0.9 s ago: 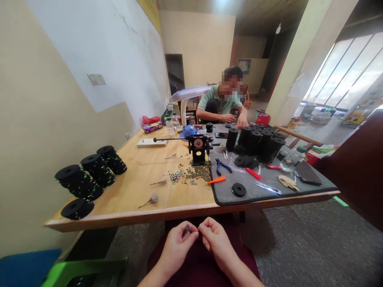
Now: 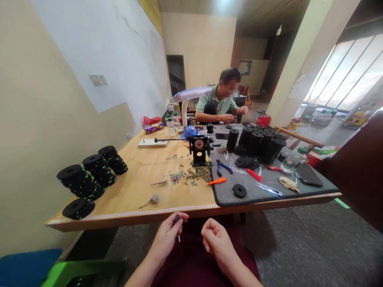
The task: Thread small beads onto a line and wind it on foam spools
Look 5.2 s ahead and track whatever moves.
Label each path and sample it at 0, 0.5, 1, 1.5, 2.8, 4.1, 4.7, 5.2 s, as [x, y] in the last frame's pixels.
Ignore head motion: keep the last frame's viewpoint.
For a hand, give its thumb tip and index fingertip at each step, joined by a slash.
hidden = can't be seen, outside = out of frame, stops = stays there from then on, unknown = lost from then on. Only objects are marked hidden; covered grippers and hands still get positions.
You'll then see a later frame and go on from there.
dark-headed bead threader with white stem: [177, 226] [182, 224] [183, 219] [177, 196] stops
small gray-headed bead threader with thin stem: [160, 183] [160, 183] [160, 183] hidden [195, 228] hidden hidden [190, 232]
left hand: [185, 218]/[187, 218] [196, 221]/[193, 230] [193, 216]/[193, 222] [173, 187]/[174, 181] [201, 233]/[191, 239] [201, 241]/[192, 240] [197, 243]/[193, 241] [201, 234]/[197, 236]
right hand: [202, 230]/[205, 233] [196, 231]/[198, 237] [195, 227]/[201, 233] [205, 220]/[207, 227] [196, 227]/[200, 235] [197, 235]/[196, 241] [197, 237]/[196, 241] [197, 228]/[201, 234]

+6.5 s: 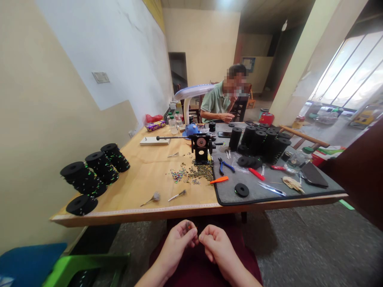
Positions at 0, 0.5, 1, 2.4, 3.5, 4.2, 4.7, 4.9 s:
small gray-headed bead threader with thin stem: [187, 230] [189, 230] [191, 231] hidden [176, 222] [178, 227] [179, 229] [176, 219]
left hand: [199, 229]/[196, 232] [202, 233]/[198, 237] [203, 234]/[199, 238] [199, 237]/[197, 236] [187, 223]/[186, 224] [191, 220]/[188, 226] [194, 225]/[191, 232] [194, 228]/[193, 235]
right hand: [199, 233]/[202, 241] [199, 227]/[203, 235] [204, 223]/[206, 231] [205, 221]/[207, 231] [204, 228]/[207, 233] [200, 231]/[204, 237] [193, 236]/[192, 230] [196, 234]/[199, 240]

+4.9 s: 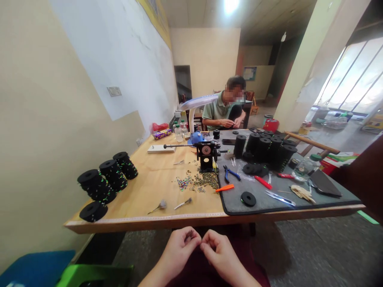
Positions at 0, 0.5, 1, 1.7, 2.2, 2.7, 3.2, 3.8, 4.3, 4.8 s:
dark-headed bead threader with white stem: [185, 203] [185, 203] [190, 199] [204, 243] [205, 243] [199, 242] [197, 240] [200, 243] stops
small gray-headed bead threader with thin stem: [183, 227] [178, 206] [174, 190] stops
left hand: [200, 238]/[199, 246] [173, 193]/[180, 190] [188, 203]/[191, 198] [209, 240]/[203, 243] [212, 242]/[204, 246] [208, 238]/[204, 242] [207, 238]/[204, 243] [203, 242]/[206, 245] stops
right hand: [202, 245]/[205, 251] [211, 230]/[215, 240] [215, 227]/[217, 236] [209, 232]/[213, 242] [205, 234]/[210, 243] [208, 233]/[212, 245] stops

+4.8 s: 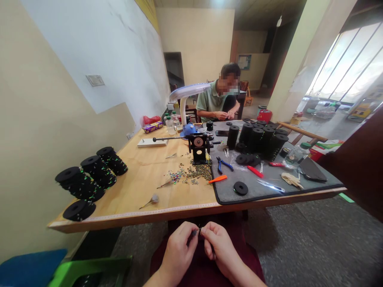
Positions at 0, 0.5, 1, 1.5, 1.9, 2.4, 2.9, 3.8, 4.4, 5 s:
right hand: [201, 226]/[205, 236] [201, 224]/[204, 232] [202, 224]/[205, 231] [206, 221]/[208, 228] [208, 220]/[209, 227] [206, 222]/[210, 228] [198, 235]/[203, 238] [202, 228]/[207, 235] [198, 232]/[198, 227] [202, 224]/[208, 231]

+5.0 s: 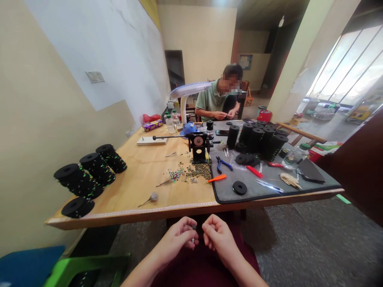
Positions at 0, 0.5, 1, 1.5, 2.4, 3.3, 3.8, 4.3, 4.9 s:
left hand: [198, 231]/[197, 226] [201, 231]/[194, 235] [202, 232]/[194, 237] [202, 232]/[194, 238] [200, 229]/[195, 231] [196, 232]/[197, 235] [198, 233]/[199, 238] [201, 238]/[198, 239] [198, 240]/[196, 238]
right hand: [201, 222]/[206, 230] [201, 222]/[204, 230] [196, 226]/[201, 233] [195, 227]/[201, 234] [195, 229]/[202, 238] [196, 227]/[202, 233] [197, 227]/[201, 233] [203, 221]/[207, 228] [202, 223]/[206, 232]

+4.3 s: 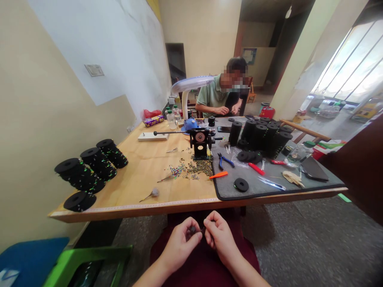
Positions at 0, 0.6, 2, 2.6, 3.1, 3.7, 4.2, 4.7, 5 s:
dark-headed bead threader with white stem: [192, 231] [192, 232] [192, 230] [191, 232] [187, 230] [175, 220] [184, 229] [184, 223] [187, 220]
left hand: [202, 234]/[199, 234] [199, 235]/[198, 233] [200, 233]/[197, 234] [198, 235]/[199, 234] [199, 226]/[199, 228] [186, 214]/[185, 214] [201, 224]/[199, 228] [201, 223]/[198, 228] [201, 222]/[201, 226]
right hand: [204, 217]/[208, 224] [203, 219]/[207, 228] [204, 218]/[208, 226] [204, 219]/[208, 227] [199, 227]/[202, 232] [203, 227]/[207, 231] [200, 223]/[203, 231] [198, 226]/[198, 224] [198, 225]/[205, 230]

